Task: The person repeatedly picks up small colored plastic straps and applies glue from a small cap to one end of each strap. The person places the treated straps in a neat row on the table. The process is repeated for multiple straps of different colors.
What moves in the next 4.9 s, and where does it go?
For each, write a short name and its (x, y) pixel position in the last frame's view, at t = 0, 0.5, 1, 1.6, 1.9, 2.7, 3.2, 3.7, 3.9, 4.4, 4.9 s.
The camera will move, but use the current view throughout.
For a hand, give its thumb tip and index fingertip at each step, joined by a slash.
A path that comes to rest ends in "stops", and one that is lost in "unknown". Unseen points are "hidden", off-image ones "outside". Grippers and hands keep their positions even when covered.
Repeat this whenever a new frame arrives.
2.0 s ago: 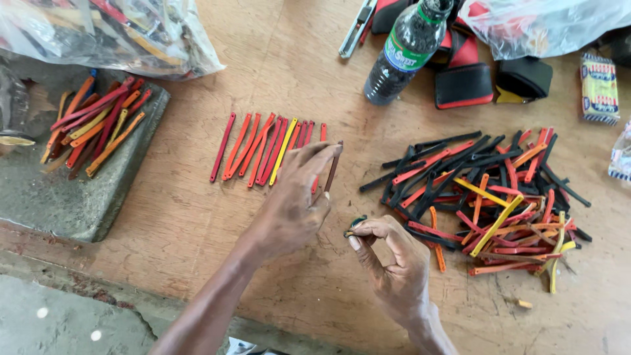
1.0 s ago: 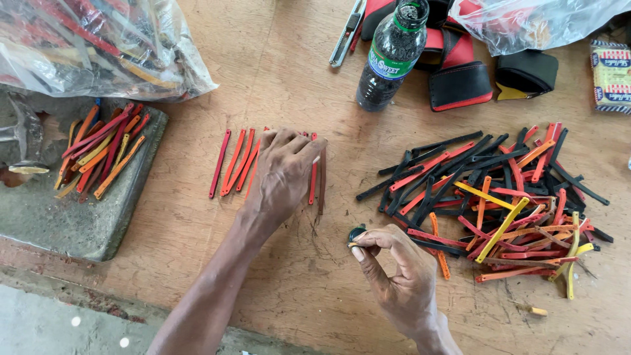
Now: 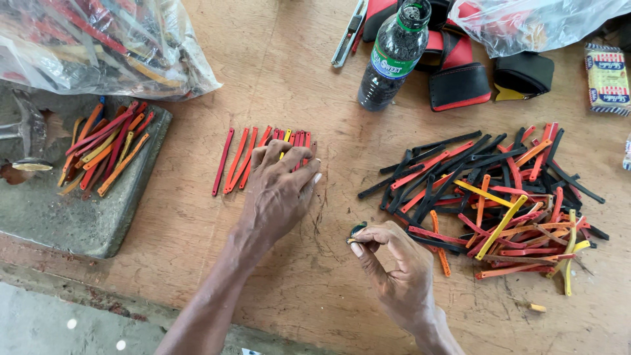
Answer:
red-orange strap: hidden hidden (384, 179) (323, 230) (325, 227) (342, 245) (352, 243) (351, 242) (346, 265) (356, 279) (356, 279)
small tan glue applicator: (354, 240) (377, 246) (403, 232) (382, 236) (376, 235) (385, 232) (387, 236) (384, 235) (385, 237) (380, 238) (379, 239)
left hand: (315, 178)/(315, 164) (397, 188)/(397, 182) (358, 200)/(364, 191) (307, 265)/(308, 258) (332, 230)/(330, 217) (356, 247)/(357, 239) (371, 248)/(369, 245) (368, 246)/(368, 240) (366, 245)/(368, 242) (365, 242)/(369, 239) (360, 237)/(366, 237)
right hand: (354, 247)/(360, 237) (379, 253)/(388, 244) (406, 240)/(413, 230) (384, 243)/(387, 229) (378, 240)/(376, 227) (387, 239)/(391, 226) (388, 243)/(394, 226) (385, 243)/(393, 228) (385, 245)/(394, 228) (381, 244)/(393, 235) (379, 243)/(394, 234)

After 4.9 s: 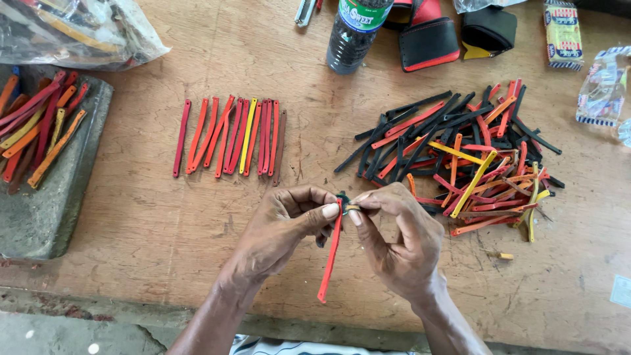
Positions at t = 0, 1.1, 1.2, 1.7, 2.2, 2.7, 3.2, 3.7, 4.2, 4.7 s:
red-orange strap: (331, 250) (325, 245) (327, 244) (322, 233) (318, 230) (316, 226) (323, 228) (322, 221) (326, 219) (327, 212)
small tan glue applicator: (353, 207) (349, 195) (345, 196) (346, 191) (340, 181) (343, 190) (342, 181) (338, 206) (343, 198) (336, 201)
left hand: (333, 208)/(339, 207) (327, 204)/(334, 201) (327, 204)/(334, 200) (321, 202)/(319, 192) (317, 207)/(318, 185) (316, 206)/(318, 180) (321, 209)/(323, 182) (318, 206)/(317, 177) (321, 209)/(318, 177) (317, 204)/(316, 183)
right hand: (353, 211)/(368, 201) (353, 203)/(368, 190) (348, 204)/(361, 191) (350, 200)/(356, 185) (342, 189)/(351, 174) (343, 194)/(355, 185) (345, 188)/(356, 175) (336, 210)/(345, 198) (344, 204)/(355, 191) (333, 208)/(342, 196)

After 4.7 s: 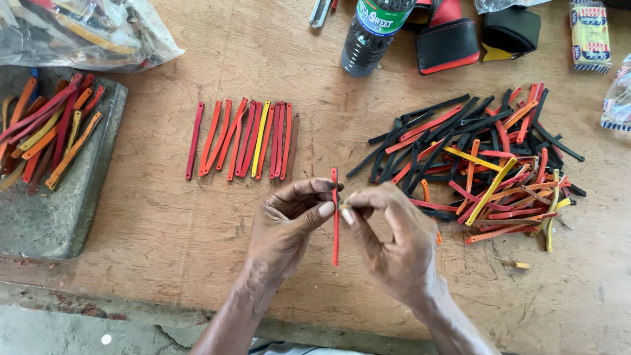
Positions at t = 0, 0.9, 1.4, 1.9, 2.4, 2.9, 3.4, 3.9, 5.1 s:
red-orange strap: (336, 217) (339, 219) (337, 213) (340, 209) (340, 204) (340, 202) (336, 197) (335, 192) (330, 185)
small tan glue applicator: (345, 206) (347, 198) (354, 202) (356, 210) (354, 213) (350, 209) (353, 216) (351, 218) (351, 238)
left hand: (327, 208)/(326, 187) (332, 217)/(331, 184) (332, 223)/(329, 178) (333, 227)/(330, 173) (337, 230)/(332, 167) (339, 233)/(332, 167) (337, 234)/(328, 160) (335, 234)/(322, 158) (332, 228)/(316, 154)
right hand: (342, 214)/(352, 202) (351, 204)/(362, 191) (355, 208)/(371, 196) (359, 216)/(373, 204) (356, 221)/(370, 208) (353, 217)/(365, 202) (355, 225)/(367, 212) (352, 227)/(364, 214) (350, 242)/(364, 233)

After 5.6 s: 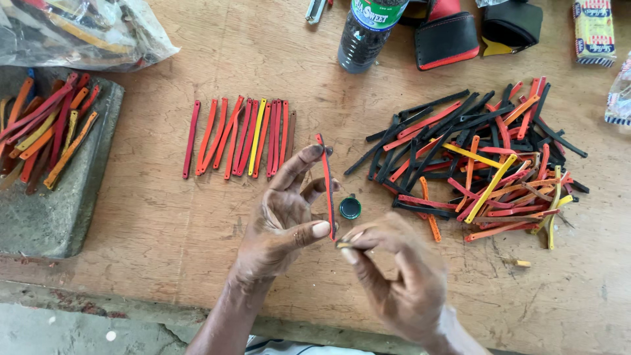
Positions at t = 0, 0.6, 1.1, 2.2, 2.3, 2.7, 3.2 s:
red-orange strap: (328, 186) (346, 214) (334, 190) (290, 214) (290, 211) (292, 210) (306, 232)
small tan glue applicator: (344, 245) (359, 179) (347, 219) (357, 209) (357, 209) (358, 209) (364, 215)
left hand: (327, 231)/(317, 152) (339, 256)/(340, 174) (336, 231)/(325, 152) (304, 240)/(272, 190) (306, 241)/(264, 192) (283, 235)/(307, 213) (326, 236)/(322, 227)
right hand: (344, 248)/(357, 238) (359, 185)/(374, 172) (348, 226)/(358, 211) (361, 214)/(363, 197) (361, 216)/(362, 198) (364, 215)/(362, 201) (367, 221)/(373, 210)

